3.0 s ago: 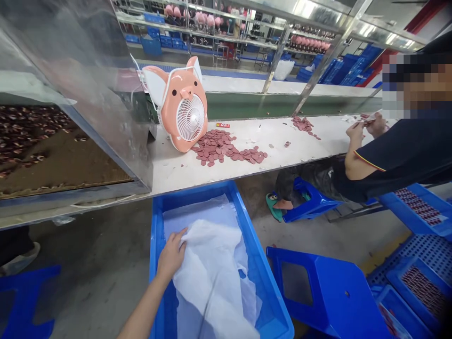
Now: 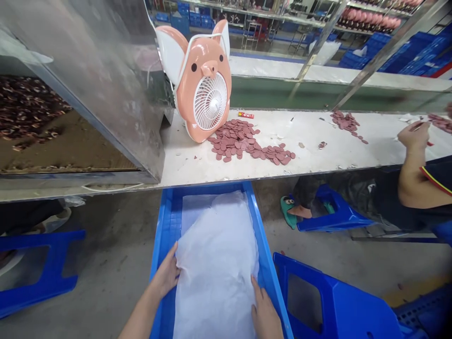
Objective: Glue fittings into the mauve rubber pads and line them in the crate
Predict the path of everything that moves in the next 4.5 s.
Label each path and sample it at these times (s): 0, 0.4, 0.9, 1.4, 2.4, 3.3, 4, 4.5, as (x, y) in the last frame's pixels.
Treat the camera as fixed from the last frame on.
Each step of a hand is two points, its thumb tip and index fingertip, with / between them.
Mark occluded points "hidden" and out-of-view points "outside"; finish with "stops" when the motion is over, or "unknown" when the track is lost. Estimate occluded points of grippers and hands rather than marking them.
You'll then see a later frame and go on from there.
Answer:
white liner sheet: (215, 273) (216, 268) (212, 252) (211, 245) (215, 251) (217, 265) (218, 259) (215, 260)
left hand: (180, 246)/(188, 254) (184, 245)/(177, 234) (200, 196)/(197, 192) (195, 191)/(189, 188) (199, 202)/(192, 192) (216, 223)/(213, 209) (216, 227)/(210, 212) (204, 253)/(194, 241)
right hand: (253, 305)/(254, 279) (255, 313)/(258, 289) (217, 216)/(220, 203) (215, 229)/(216, 214) (218, 201)/(220, 190) (219, 323)/(209, 315) (212, 290)/(212, 267) (236, 264)/(242, 248)

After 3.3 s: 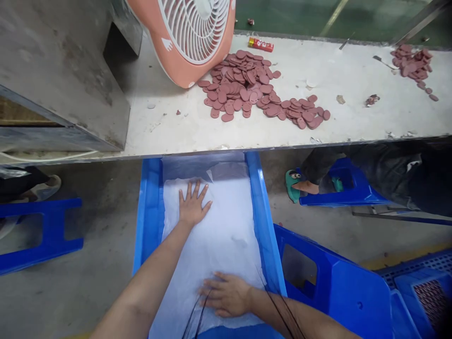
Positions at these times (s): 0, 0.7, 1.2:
left hand: (211, 201)/(207, 185) (211, 208)/(203, 189) (195, 235)/(184, 221)
right hand: (211, 308)/(200, 299) (204, 275)/(204, 252) (233, 246)/(241, 231)

